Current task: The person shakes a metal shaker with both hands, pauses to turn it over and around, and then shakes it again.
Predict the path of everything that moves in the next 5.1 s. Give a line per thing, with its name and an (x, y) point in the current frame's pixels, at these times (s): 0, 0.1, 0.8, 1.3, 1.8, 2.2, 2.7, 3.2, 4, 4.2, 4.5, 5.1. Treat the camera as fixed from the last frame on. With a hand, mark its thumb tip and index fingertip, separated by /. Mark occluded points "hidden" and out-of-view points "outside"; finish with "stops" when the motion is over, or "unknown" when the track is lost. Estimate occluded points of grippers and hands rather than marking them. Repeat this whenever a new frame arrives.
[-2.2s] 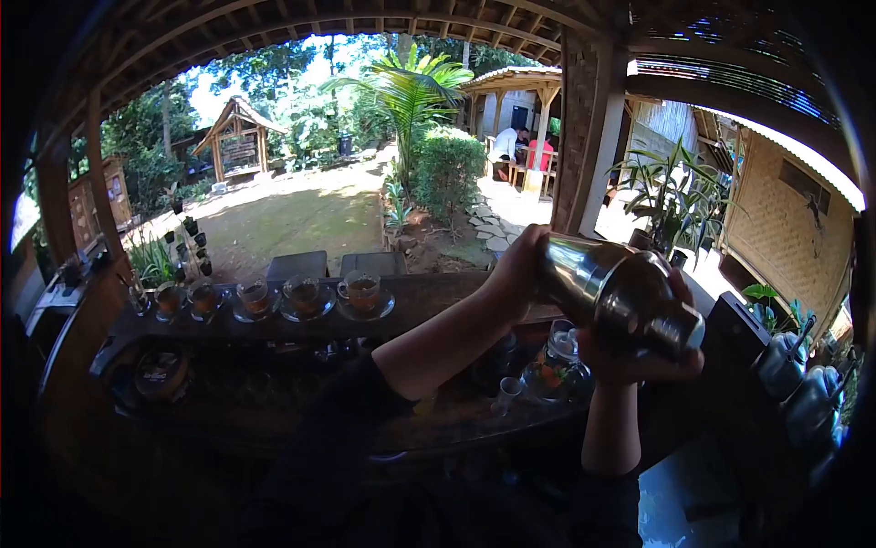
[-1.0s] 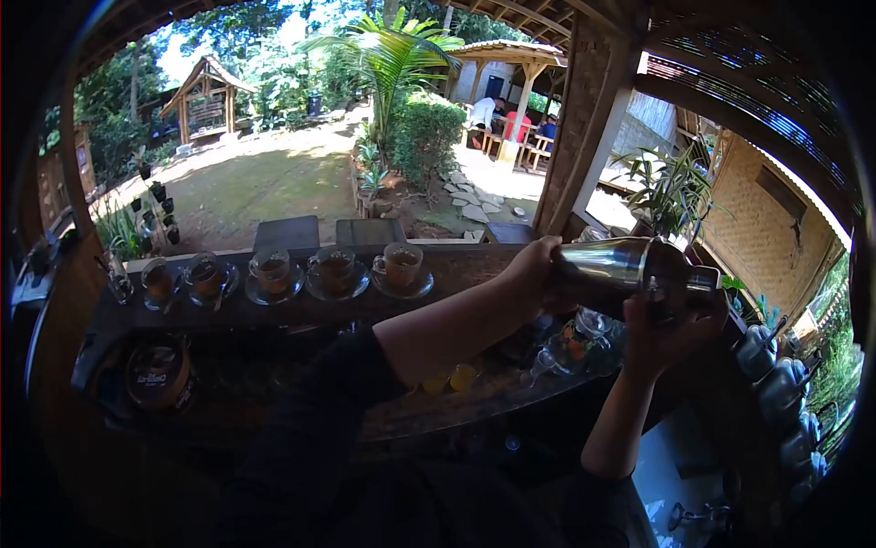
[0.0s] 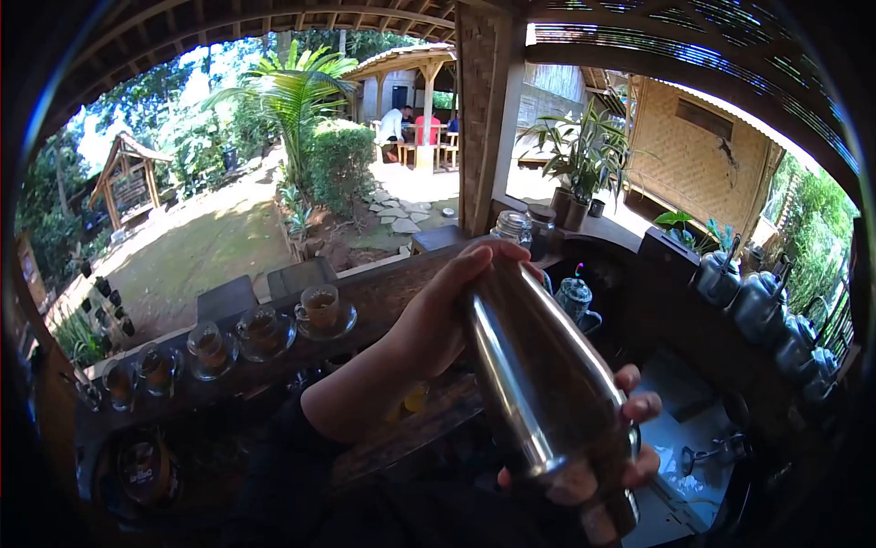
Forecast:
stainless steel cocktail shaker: (547, 384) (557, 347) (604, 360) (579, 299) (538, 248) (465, 245) (240, 442) (192, 511) (179, 536) (142, 473) (153, 478) outside
left hand: (481, 251)/(519, 255) (485, 244)/(517, 246) (544, 243)/(570, 247) (506, 246)/(526, 252) (482, 232)/(505, 243) (402, 251)/(429, 256) (216, 374)/(231, 360) (149, 414)/(155, 405) (139, 434)/(144, 422) (145, 436)/(151, 424) (149, 453)/(150, 427) (119, 468)/(121, 462)
right hand: (525, 412)/(671, 369) (518, 395)/(660, 358) (586, 405)/(674, 408) (571, 355)/(642, 303) (544, 283)/(604, 268) (484, 310)/(523, 231) (257, 484)/(238, 512) outside outside (175, 532)/outside (188, 540)/(152, 547) unknown

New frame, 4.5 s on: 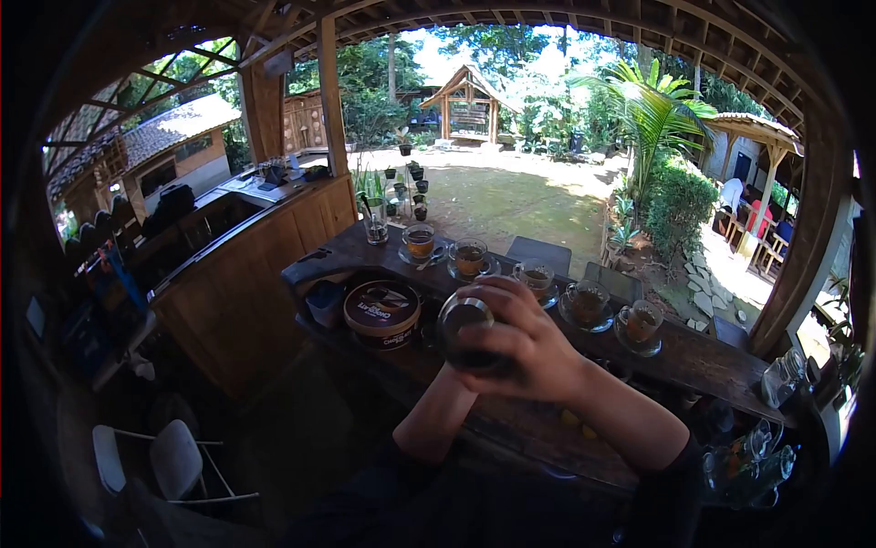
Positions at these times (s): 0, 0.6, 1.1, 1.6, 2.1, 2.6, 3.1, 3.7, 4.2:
stainless steel cocktail shaker: (474, 333) (415, 383) (380, 345) (385, 288) (412, 317) (462, 380) (505, 375) (475, 338) (461, 338)
left hand: (469, 313)/(488, 298) (428, 299)/(443, 298) (406, 290)/(423, 288) (416, 279)/(430, 273) (451, 271)/(469, 266) (478, 279)/(495, 274) (522, 286)/(542, 281) (501, 276)/(522, 269) (476, 265)/(494, 259)
right hand: (461, 395)/(445, 377) (418, 446)/(382, 479) (371, 377)/(332, 381) (375, 331)/(340, 306) (400, 371)/(352, 352) (419, 475)/(366, 493) (460, 487)/(416, 482) (441, 441)/(396, 431) (412, 426)/(371, 404)

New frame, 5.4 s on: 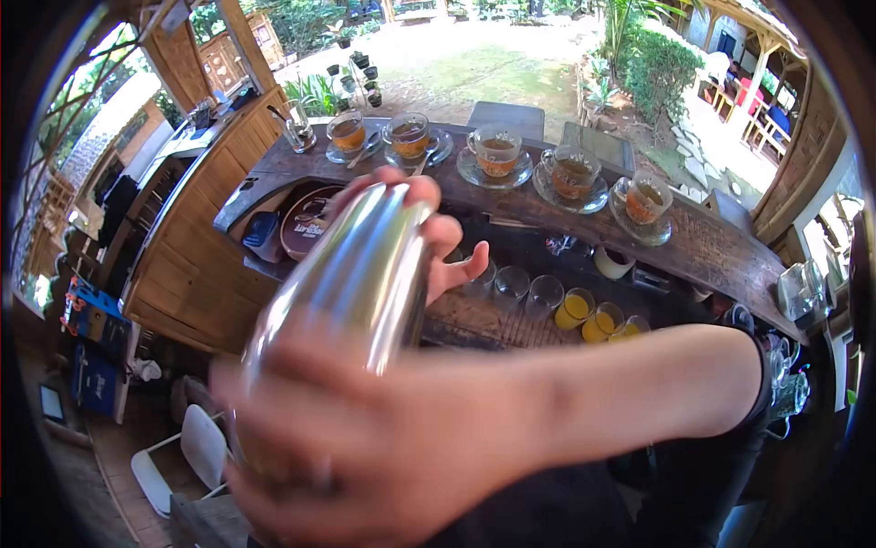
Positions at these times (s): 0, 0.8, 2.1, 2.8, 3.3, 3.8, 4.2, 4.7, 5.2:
stainless steel cocktail shaker: (335, 315) (354, 373) (318, 352) (307, 361) (308, 366) (355, 256) (342, 263) (348, 227) (291, 339)
left hand: (374, 195)/(383, 177) (341, 219)/(380, 213) (328, 209)/(352, 203) (314, 214)/(342, 206) (316, 219)/(330, 214) (362, 233)/(407, 221) (353, 213)/(388, 199) (336, 215)/(360, 195) (312, 201)/(339, 202)
right hand: (326, 470)/(294, 488) (377, 472)/(323, 526) (328, 450)/(277, 488) (327, 471)/(281, 526) (335, 460)/(303, 533) (340, 366)/(299, 304) (324, 360)/(279, 330) (309, 337)/(261, 283) (298, 423)/(226, 484)

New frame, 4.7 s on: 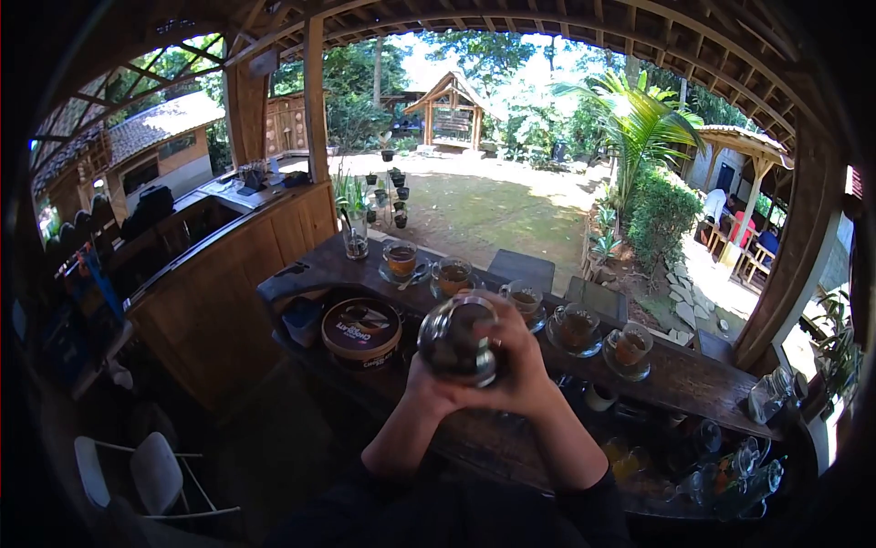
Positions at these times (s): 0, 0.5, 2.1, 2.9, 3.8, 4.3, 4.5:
stainless steel cocktail shaker: (460, 341) (419, 399) (474, 432) (546, 415) (758, 525) hidden hidden
left hand: (428, 330)/(452, 321) (427, 317)/(451, 324) (475, 355)/(496, 355) (504, 365)/(530, 358) (782, 411)/(787, 412) (821, 399)/(818, 409) unknown
right hand: (438, 399)/(451, 358) (414, 453)/(384, 476) (480, 490)/(494, 512) (542, 473)/(593, 464) unknown

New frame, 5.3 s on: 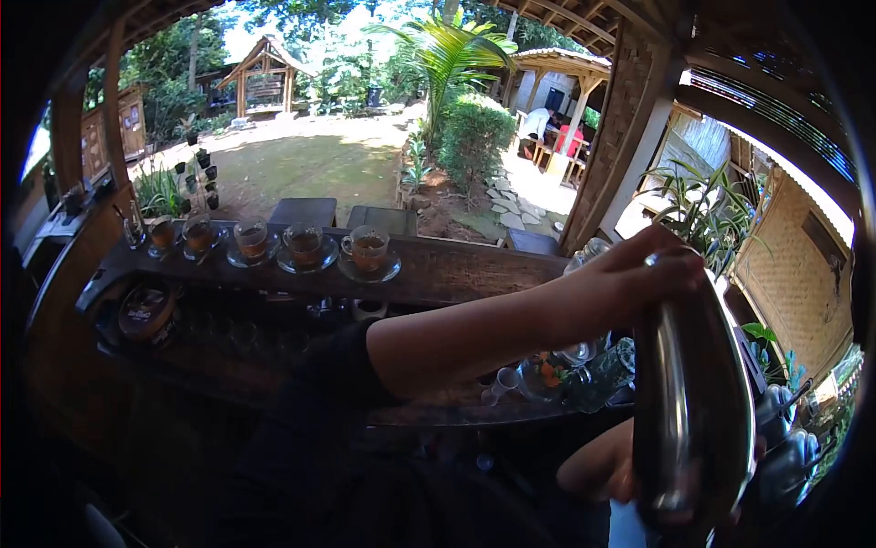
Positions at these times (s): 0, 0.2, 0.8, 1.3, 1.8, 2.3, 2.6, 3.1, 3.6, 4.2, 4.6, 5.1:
stainless steel cocktail shaker: (691, 411) (707, 399) (694, 359) (598, 344) (495, 535) (639, 475) (640, 480) (676, 471) (676, 369) (595, 444) (513, 403) (429, 383)
left hand: (677, 255)/(679, 270) (672, 263)/(671, 278) (609, 215)/(626, 244) (488, 193)/(535, 230) (432, 180)/(531, 213) (591, 231)/(622, 287) (619, 279)/(631, 299) (683, 300)/(693, 312) (625, 267)/(644, 305) (541, 230)/(574, 269) (462, 210)/(516, 252) (409, 488)/(557, 373)
right hand: (667, 378)/(757, 425) (696, 391)/(747, 406) (652, 387)/(754, 407) (509, 375)/(739, 393) (495, 413)/(646, 462) (584, 406)/(740, 516) (603, 448)/(763, 490) (601, 485)/(733, 483) (627, 388)/(751, 396) (483, 423)/(701, 415) (435, 384)/(615, 399) (344, 397)/outside

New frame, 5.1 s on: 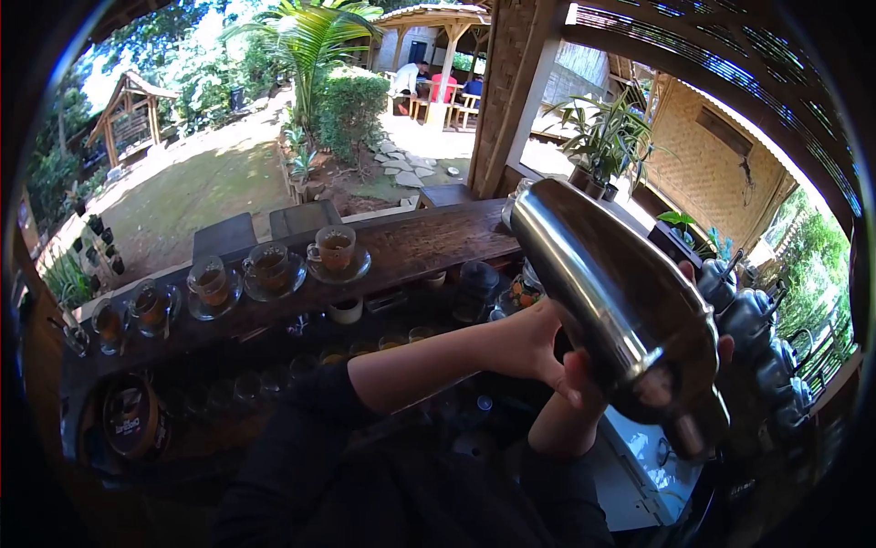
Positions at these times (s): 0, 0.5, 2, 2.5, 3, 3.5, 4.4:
stainless steel cocktail shaker: (619, 308) (646, 290) (628, 278) (593, 294) (587, 361) (632, 326) (627, 271)
left hand: (578, 396)/(601, 290) (537, 200)/(583, 206) (564, 230)/(575, 222) (507, 259)/(513, 230) (509, 387)/(543, 275) (562, 324)/(550, 189) (571, 198)/(593, 210)
right hand: (562, 350)/(717, 331) (631, 301)/(699, 267) (646, 341)/(681, 276) (552, 343)/(682, 315) (603, 460)/(716, 333) (634, 419)/(700, 326) (618, 319)/(680, 276)

